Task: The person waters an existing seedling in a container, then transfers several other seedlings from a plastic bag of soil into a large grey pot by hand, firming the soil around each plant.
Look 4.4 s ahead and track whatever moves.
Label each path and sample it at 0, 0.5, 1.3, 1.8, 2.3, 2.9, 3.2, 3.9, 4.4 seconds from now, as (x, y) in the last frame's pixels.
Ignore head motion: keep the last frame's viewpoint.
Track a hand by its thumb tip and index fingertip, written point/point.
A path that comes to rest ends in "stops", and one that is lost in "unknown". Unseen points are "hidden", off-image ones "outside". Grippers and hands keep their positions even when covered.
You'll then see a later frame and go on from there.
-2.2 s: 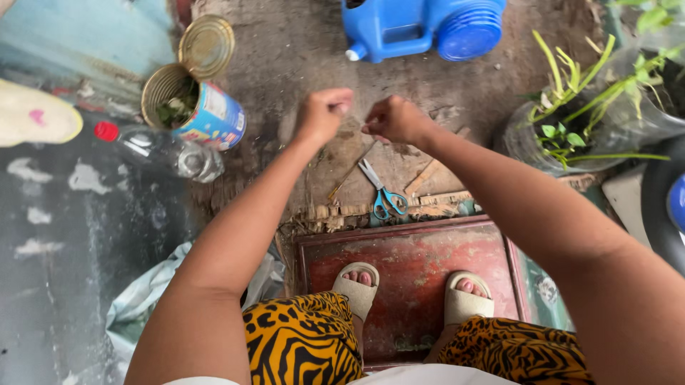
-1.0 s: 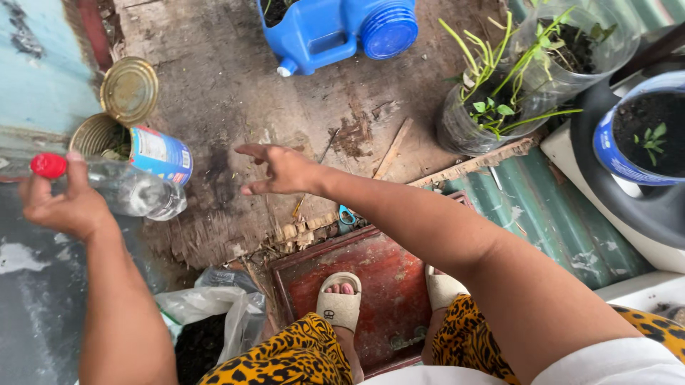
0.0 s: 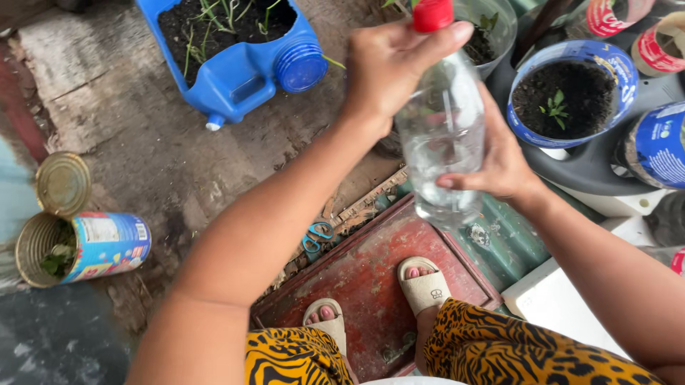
clear plastic bottle with red cap: (441, 123) (516, 134) (495, 146) (493, 142) (505, 128) (510, 99) (495, 82) (503, 57) (511, 50)
left hand: (461, 35)/(451, 35) (521, 187)/(482, 149) (494, 165)/(455, 140) (495, 165)/(464, 141) (502, 169)/(462, 140) (530, 201)/(505, 153) (541, 225)/(537, 174) (536, 234)/(539, 183) (541, 244)/(549, 196)
right hand: (440, 185)/(465, 75) (505, 164)/(535, 85) (473, 161)/(495, 93) (476, 159)/(493, 89) (491, 152)/(486, 75) (509, 137)/(464, 74) (503, 114)/(456, 57) (534, 88)/(505, 51) (558, 83)/(526, 49)

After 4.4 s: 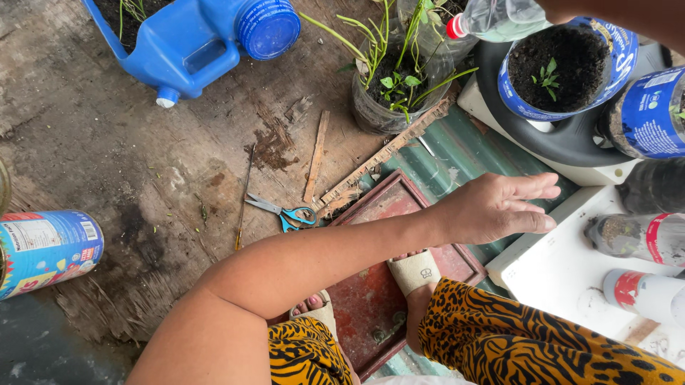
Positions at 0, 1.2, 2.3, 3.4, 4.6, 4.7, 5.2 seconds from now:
clear plastic bottle with red cap: (508, 15) (481, 50) hidden (517, 73) (273, 111) (312, 106) (468, 114)
left hand: (547, 227)/(550, 174) (478, 225)/(476, 191) (452, 204)/(447, 177) (436, 79)/(419, 16) (302, 135)/(231, 88) (341, 136)/(276, 88) (476, 144)/(438, 84)
right hand: (556, 52)/(524, 14) (501, 31)/(454, 17) unknown

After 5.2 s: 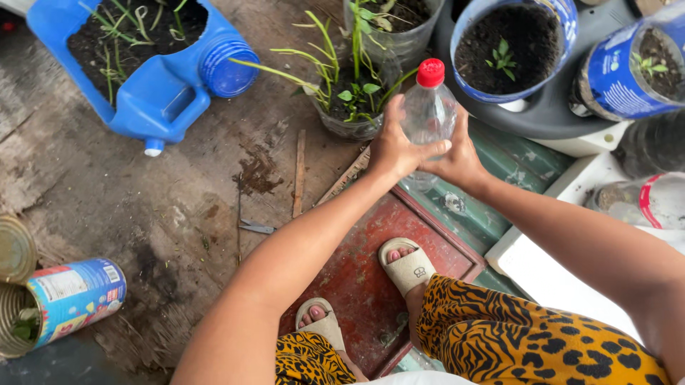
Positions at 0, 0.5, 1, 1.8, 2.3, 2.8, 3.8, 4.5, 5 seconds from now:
clear plastic bottle with red cap: (427, 120) (443, 91) (443, 80) (452, 96) (447, 94) (436, 90) (429, 219) stops
blue-handled scissors: (260, 228) (260, 228) (260, 228) (260, 228) (260, 228) (260, 228) (260, 228) (293, 227) (297, 241)
left hand: (445, 147)/(397, 93) (444, 123)/(412, 66) (443, 115)/(404, 67) (449, 126)/(421, 79) (439, 114)/(415, 86) (431, 122)/(404, 75) (273, 197)/(264, 169) (259, 240)/(243, 223) (237, 252)/(218, 234)
right hand: (412, 163)/(450, 99) (415, 127)/(454, 81) (417, 118)/(453, 87) (423, 126)/(452, 113) (421, 131)/(443, 119) (416, 136)/(447, 103) (311, 208)/(308, 194) (293, 231)/(303, 206) (292, 239)/(304, 212)

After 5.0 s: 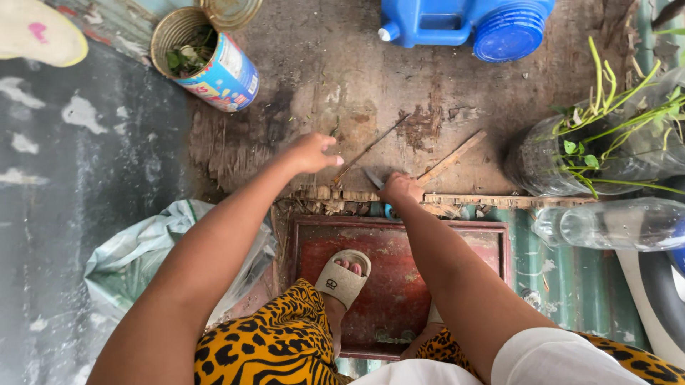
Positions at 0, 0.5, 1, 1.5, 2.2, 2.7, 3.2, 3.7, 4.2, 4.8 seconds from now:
blue-handled scissors: (383, 192) (304, 181) (234, 209) (223, 187) (359, 98) (361, 130) (469, 162) outside outside outside
plastic bag of soil: (171, 262) (171, 262) (178, 258) (155, 238) (257, 134) (281, 142) (478, 197) outside outside outside
left hand: (340, 163)/(333, 139) (257, 179)/(244, 159) (208, 170)/(185, 187) (210, 143)/(202, 149) (242, 144)/(169, 74) (249, 139)/(251, 123) (347, 155)/(365, 135) (663, 366)/outside outside (649, 321)/(644, 328)
right hand: (374, 190)/(398, 177) (297, 185)/(299, 179) (221, 221)/(233, 217) (198, 178)/(201, 187) (342, 70)/(337, 81) (324, 97)/(330, 106) (431, 123)/(426, 135) outside outside outside

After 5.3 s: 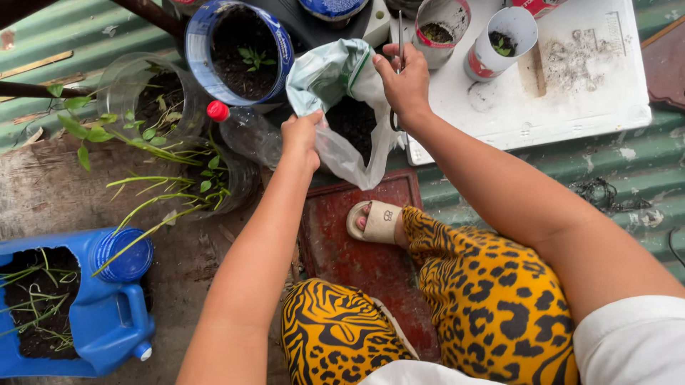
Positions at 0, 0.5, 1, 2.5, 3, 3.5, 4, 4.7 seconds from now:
blue-handled scissors: (399, 75) (333, 146) (382, 114) (361, 93) (398, 88) (420, 67) (401, 63) (411, 106)
plastic bag of soil: (342, 112) (320, 116) (342, 118) (339, 129) (353, 116) (356, 108) (340, 99) (343, 105)
left hand: (320, 112)/(318, 110) (310, 131)/(309, 115) (322, 137)/(323, 131) (308, 140)/(310, 134) (322, 118)/(297, 128) (302, 135)/(305, 136) (322, 128)/(277, 103) (381, 163)/(362, 147)
right hand: (375, 60)/(384, 58) (316, 111)/(315, 111) (368, 102)/(366, 101) (349, 113)/(345, 103) (363, 98)/(361, 98) (387, 80)/(383, 79) (384, 76)/(387, 63) (382, 122)/(379, 117)

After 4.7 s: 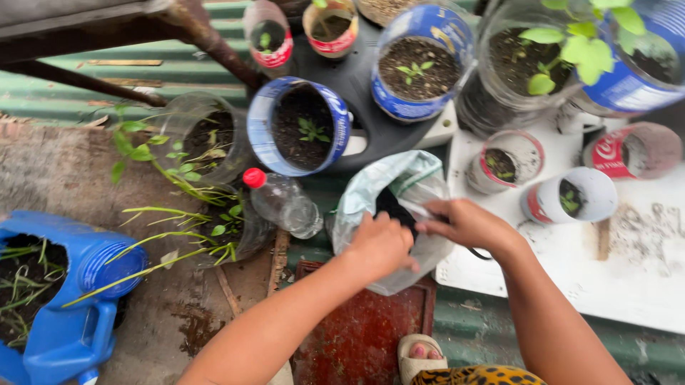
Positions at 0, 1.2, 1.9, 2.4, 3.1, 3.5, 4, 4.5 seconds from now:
blue-handled scissors: (460, 237) (583, 268) stops
plastic bag of soil: (392, 214) (478, 213) stops
left hand: (412, 272)/(398, 248) (532, 251)/(487, 220) (651, 208)/(629, 197) (616, 199)/(610, 195) (611, 215)/(607, 211) (599, 234)/(594, 232) (598, 252)/(582, 248) (613, 263)/(608, 266)
right hand: (426, 230)/(425, 222) (535, 240)/(528, 241) outside outside outside outside (680, 351)/(667, 334) (645, 340)/(636, 324)

